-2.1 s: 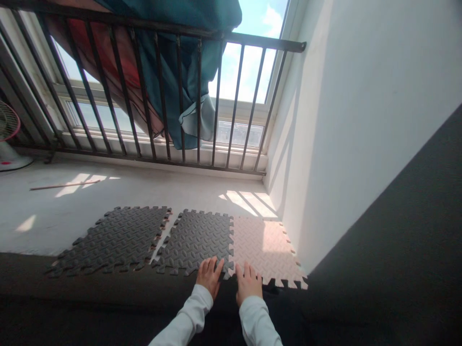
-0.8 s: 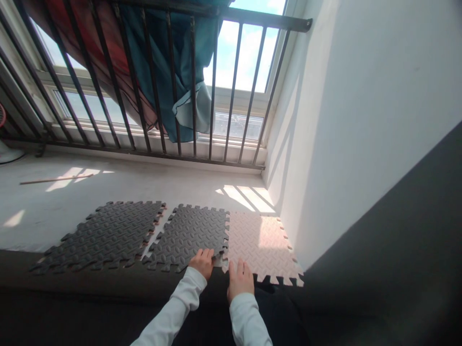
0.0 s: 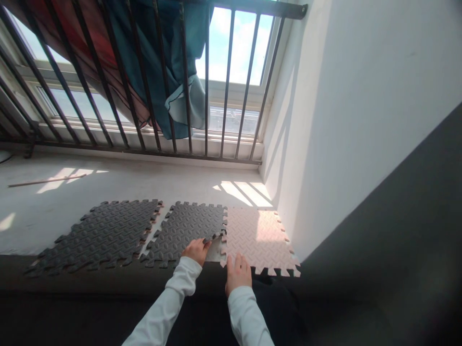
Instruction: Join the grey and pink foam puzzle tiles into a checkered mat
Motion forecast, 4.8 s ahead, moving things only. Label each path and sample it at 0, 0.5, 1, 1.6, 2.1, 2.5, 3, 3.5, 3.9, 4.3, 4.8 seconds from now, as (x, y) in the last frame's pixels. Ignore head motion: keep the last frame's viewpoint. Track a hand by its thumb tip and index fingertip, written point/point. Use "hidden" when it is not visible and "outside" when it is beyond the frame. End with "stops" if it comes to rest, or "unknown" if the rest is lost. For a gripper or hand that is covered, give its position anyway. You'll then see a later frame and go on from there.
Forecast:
grey foam puzzle tile: (186, 231) (187, 226) (190, 201) (121, 160) (104, 230) stops
left hand: (208, 242)/(205, 242) (203, 230)/(201, 234) (184, 216)/(181, 214) (92, 182)/(84, 174) (109, 252)/(127, 241) (116, 258)/(131, 245) (118, 258)/(137, 243) (135, 256)/(146, 245) (137, 254)/(144, 250) (138, 254)/(146, 250) (134, 256)/(146, 251)

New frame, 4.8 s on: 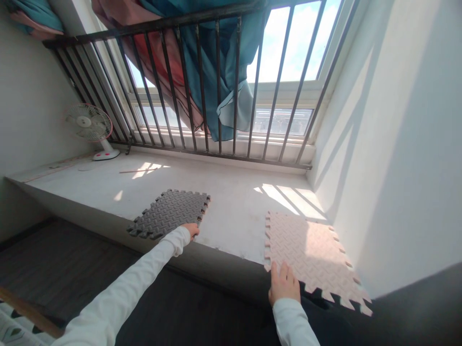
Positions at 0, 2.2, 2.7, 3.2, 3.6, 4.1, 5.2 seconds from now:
pink foam puzzle tile: (308, 254) (308, 254) (308, 254) (296, 253) (293, 250) (250, 195) (174, 213)
left hand: (189, 239)/(197, 237) (208, 208)/(207, 210) (252, 258)/(262, 246) (258, 274)/(266, 268) (295, 282)/(299, 276) (233, 208)/(239, 199) (152, 231)/(164, 226)
right hand: (276, 285)/(273, 263) (273, 284)/(273, 264) (280, 271)/(275, 262) (309, 285)/(310, 273) (328, 292)/(330, 282) (326, 292)/(341, 283) (307, 280)/(309, 270)

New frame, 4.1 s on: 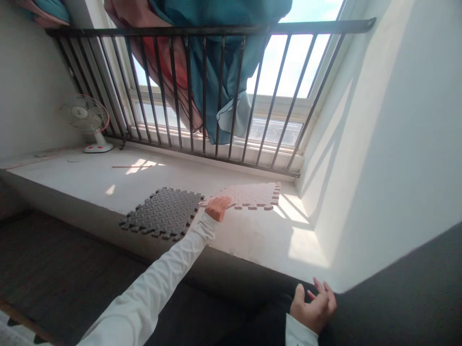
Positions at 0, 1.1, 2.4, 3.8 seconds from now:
pink foam puzzle tile: (242, 196) (168, 210) hidden hidden
left hand: (225, 206)/(232, 199) (145, 226)/(156, 222) unknown
right hand: (302, 282)/(315, 274) (287, 273)/(290, 265) (291, 277)/(293, 269) (292, 277)/(292, 270)

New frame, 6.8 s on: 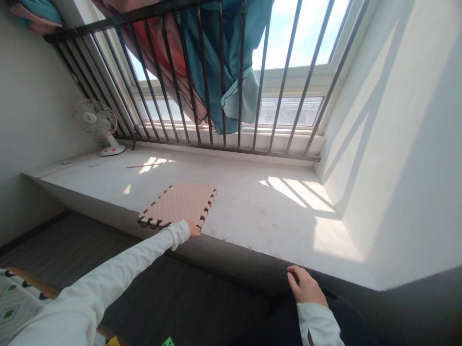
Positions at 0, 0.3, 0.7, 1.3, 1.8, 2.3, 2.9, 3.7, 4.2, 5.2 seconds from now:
pink foam puzzle tile: (181, 204) (181, 204) (182, 204) (181, 204) (181, 203) (189, 204) (258, 237) (300, 231) (309, 235) (307, 234)
left hand: (193, 234)/(195, 238) (193, 237)/(192, 241) (198, 227)/(205, 222) (199, 228)/(205, 223) (190, 233)/(195, 232) (206, 219)/(211, 217) (264, 287)/(277, 266) (277, 252)/(286, 249) (282, 255)/(289, 252) (283, 262)/(289, 253)
right hand: (291, 272)/(287, 271) (292, 274)/(288, 272) (291, 273)/(287, 272) (292, 273)/(287, 272) (291, 273)/(287, 271) (290, 272)/(286, 271) (303, 273)/(307, 259) (331, 266)/(338, 265) (317, 269)/(322, 261) (316, 273)/(318, 262)

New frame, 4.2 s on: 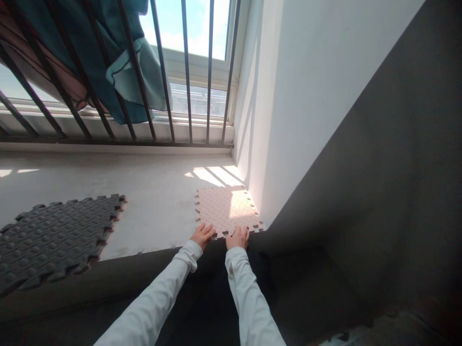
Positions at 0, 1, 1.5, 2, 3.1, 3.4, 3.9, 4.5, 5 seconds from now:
grey foam puzzle tile: (58, 235) (58, 235) (58, 235) (58, 235) (49, 238) (49, 238) (118, 214) (162, 217) (161, 217)
left hand: (208, 236)/(214, 231) (210, 242)/(215, 232) (205, 242)/(206, 228) (205, 240)/(206, 227) (95, 257)/(103, 245) (96, 250)/(99, 242) (156, 224)/(156, 218) (202, 233)/(202, 226) (198, 232)/(200, 226)
right hand: (231, 236)/(235, 227) (231, 239)/(233, 229) (241, 232)/(241, 227) (242, 232)/(241, 226) (230, 234)/(226, 227) (230, 233)/(226, 226) (229, 235)/(227, 226) stops

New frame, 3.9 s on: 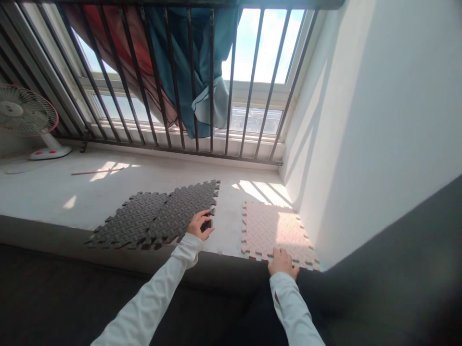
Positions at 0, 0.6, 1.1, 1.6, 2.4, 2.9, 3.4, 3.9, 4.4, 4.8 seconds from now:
grey foam puzzle tile: (185, 210) (213, 221) (213, 221) (213, 221) (213, 221) (215, 222) (216, 221) (214, 220) stops
left hand: (211, 227)/(211, 221) (246, 249)/(247, 241) (243, 246)/(245, 240) (245, 246)/(246, 242) (243, 250)/(246, 240) (206, 223)/(191, 215) (201, 223)/(189, 214) (243, 243)/(244, 231) (246, 231)/(245, 220) (245, 220)/(242, 212)

